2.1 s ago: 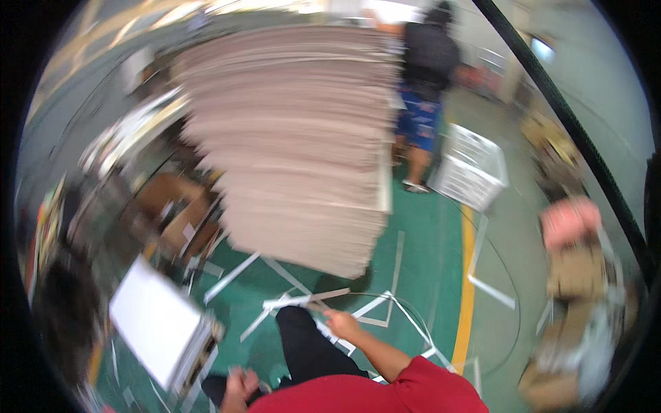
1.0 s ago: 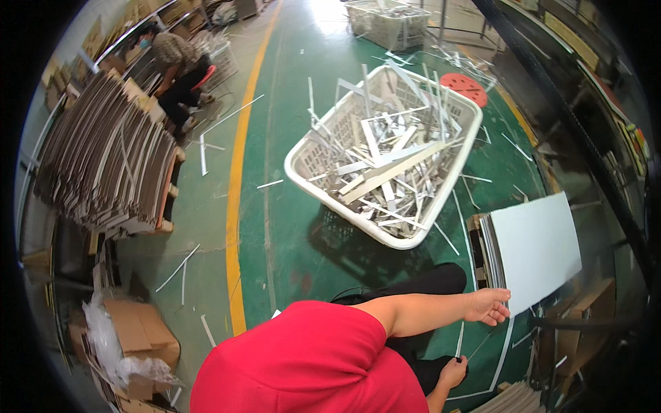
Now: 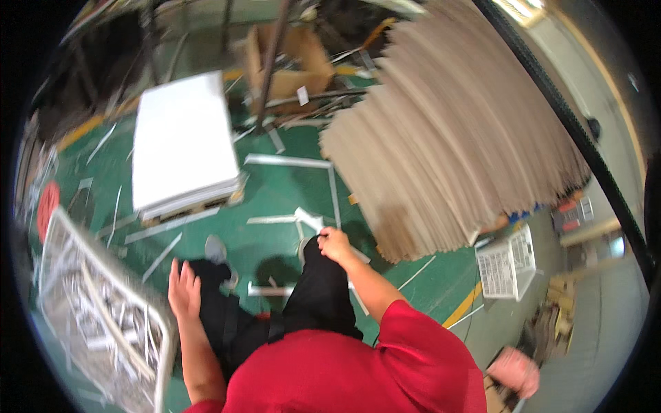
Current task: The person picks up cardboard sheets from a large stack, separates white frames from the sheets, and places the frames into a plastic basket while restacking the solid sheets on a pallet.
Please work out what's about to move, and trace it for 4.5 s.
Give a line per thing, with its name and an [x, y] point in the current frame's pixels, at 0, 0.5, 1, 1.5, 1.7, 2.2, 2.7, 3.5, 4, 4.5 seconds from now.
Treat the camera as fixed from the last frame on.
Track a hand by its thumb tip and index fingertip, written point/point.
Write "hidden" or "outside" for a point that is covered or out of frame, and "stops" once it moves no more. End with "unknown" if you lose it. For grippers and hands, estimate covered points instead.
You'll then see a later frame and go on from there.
long thin cardboard strip: [300, 206] [332, 215] [332, 215] [332, 215] [332, 215] [332, 215] [332, 215] [332, 215] hidden hidden
left hand: [173, 274]/[176, 258] [193, 243]/[200, 233] [210, 239]/[217, 237] [214, 236]/[220, 234] [216, 235]/[222, 233] [209, 240]/[217, 238] [244, 242]/[241, 244] [291, 240]/[283, 234] [326, 221]/[312, 214] [254, 131]/[217, 116]
right hand: [321, 238]/[321, 231] [479, 194]/[485, 185] [564, 164]/[579, 157] [559, 165]/[577, 157] [560, 166]/[577, 156] [569, 168]/[585, 157] [569, 165]/[579, 159] [580, 160]/[587, 150] [580, 159]/[587, 152] [579, 167]/[583, 159]

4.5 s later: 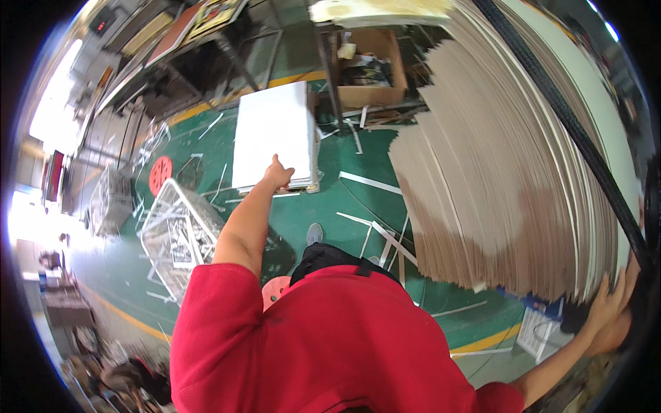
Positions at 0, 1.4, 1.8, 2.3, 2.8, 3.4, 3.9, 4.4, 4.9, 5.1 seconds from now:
bunch of cardboard sheets: [588, 105] [588, 105] [588, 105] [588, 105] [588, 105] [588, 105] [588, 105] [595, 145] [585, 122] [584, 130]
left hand: [291, 172]/[272, 157] [256, 190]/[252, 189] [259, 182]/[246, 176] [275, 210]/[270, 206] [289, 223]/[285, 220] [298, 227]/[295, 222] [300, 223]/[298, 218] [308, 220]/[308, 214] [325, 210]/[325, 206] [355, 194]/[355, 196]
right hand: [609, 277]/[621, 269] [584, 172]/[593, 170] [585, 176]/[594, 174] [586, 183]/[598, 181] [589, 148]/[602, 138] [590, 134]/[601, 124] [592, 133]/[604, 129] [623, 279]/[613, 289] [628, 264]/[618, 271] [612, 274]/[604, 279]

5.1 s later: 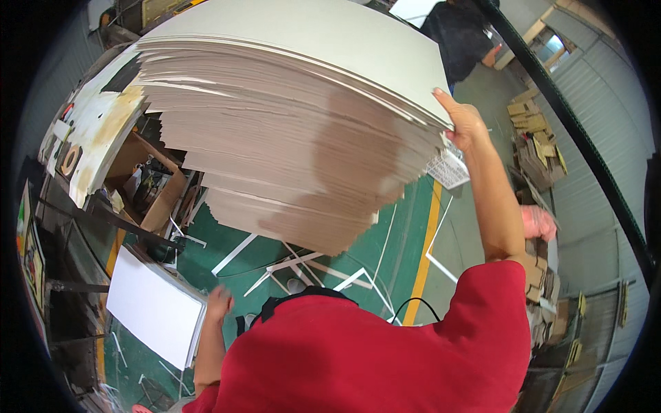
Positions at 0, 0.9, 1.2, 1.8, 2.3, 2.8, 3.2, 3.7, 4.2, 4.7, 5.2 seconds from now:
bunch of cardboard sheets: [315, 39] [295, 74] [270, 120] [279, 137] [255, 132] [253, 114] [248, 143] [254, 235] [287, 256] [268, 230] [254, 227]
left hand: [230, 292]/[231, 292] [218, 101]/[222, 98] [168, 179]/[176, 172] [148, 231]/[164, 209] [139, 180]/[148, 173] [175, 190]/[178, 185] [203, 242]/[211, 233] [288, 311]/[309, 304] [320, 312]/[340, 304] [314, 274]/[327, 272] [260, 299]/[263, 297]
right hand: [442, 101]/[441, 109] [379, 83]/[364, 85] [359, 149]/[347, 140] [419, 77]/[422, 82] [367, 34]/[366, 54] [368, 44]/[376, 47] [356, 50]/[368, 48] [216, 209]/[225, 187] [226, 245]/[226, 227] [221, 209]/[212, 203] [245, 224]/[237, 216]

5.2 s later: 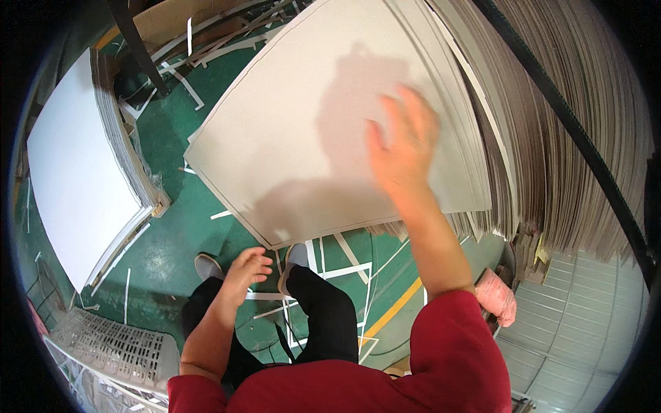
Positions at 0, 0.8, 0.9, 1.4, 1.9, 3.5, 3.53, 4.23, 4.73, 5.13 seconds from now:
solid cardboard sheet with white face: [325, 129] [325, 129] [325, 129] [336, 141] [312, 163] [290, 177] [284, 181] [269, 254] [269, 269] [272, 259]
white cardboard frame: hidden hidden hidden hidden [392, 101] [183, 409] [176, 407] [143, 394] outside hidden
left hand: [260, 257]/[263, 253] [266, 258]/[272, 253] [265, 260]/[271, 254] [264, 265]/[271, 259] [253, 270]/[260, 259] [264, 340]/[283, 295] [262, 336]/[278, 295] [133, 372]/[133, 362] outside unknown
right hand: [377, 126]/[389, 100] [443, 153]/[460, 140] [443, 155]/[459, 141] [446, 159]/[466, 152] [420, 199]/[440, 183] [391, 233]/[399, 210] [384, 241]/[391, 215] [363, 337]/[368, 315] [356, 338]/[358, 323] [361, 324]/[360, 309]

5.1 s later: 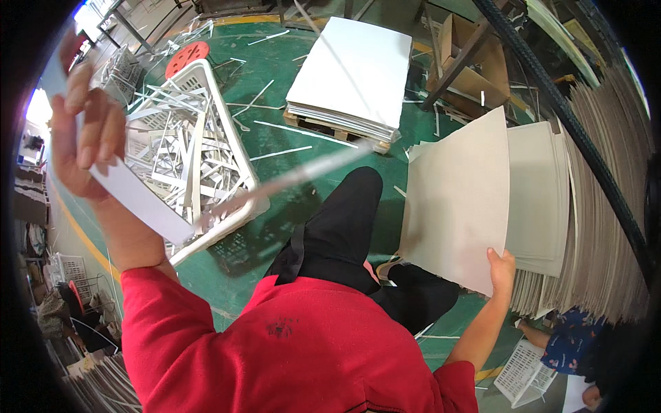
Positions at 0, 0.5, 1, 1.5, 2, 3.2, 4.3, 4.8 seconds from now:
solid cardboard sheet with white face: [458, 204] [455, 205] [454, 203] [467, 152] [407, 66] [366, 39] [347, 107] [351, 88]
white cardboard frame: [108, 176] [123, 165] [195, 169] hidden hidden hidden hidden hidden
left hand: [59, 102]/[86, 44] [134, 164]/[129, 152] [210, 208]/[196, 204] [293, 177]/[291, 164] [348, 152]/[365, 159] [376, 77]/[370, 50] [279, 142]/[278, 147] [279, 113]/[279, 116]
right hand: [491, 252]/[491, 249] [495, 250]/[500, 244] [491, 236]/[496, 230] [539, 185]/[545, 182] [467, 110]/[467, 114] [383, 118]/[392, 103] [383, 154]/[384, 159] [417, 132]/[418, 142]

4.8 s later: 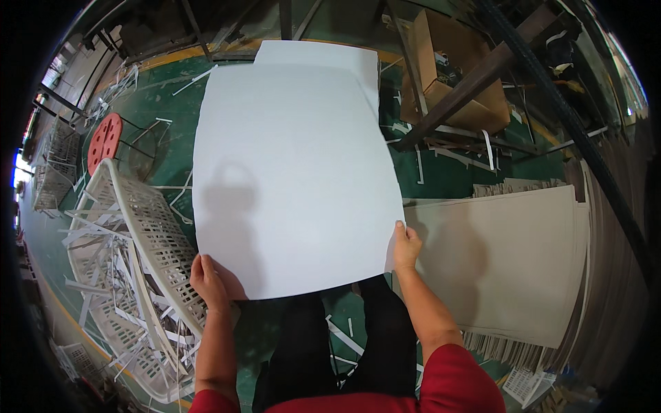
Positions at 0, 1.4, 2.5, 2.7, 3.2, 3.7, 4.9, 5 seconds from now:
solid cardboard sheet with white face: [294, 181] [304, 129] [301, 161] [302, 164] [302, 167] [304, 169] [331, 144] [331, 144]
left hand: [203, 257]/[206, 253] [231, 178]/[223, 176] [229, 174]/[219, 170] [229, 174]/[218, 170] [230, 176]/[217, 171] [227, 177]/[215, 171] [290, 268]/[289, 250] [276, 270]/[273, 255]
right hand: [399, 223]/[400, 229] [374, 186]/[382, 192] [372, 184]/[387, 186] [371, 185]/[386, 186] [370, 187]/[384, 188] [368, 187]/[382, 189] [541, 311]/[555, 302] [545, 317]/[558, 310]

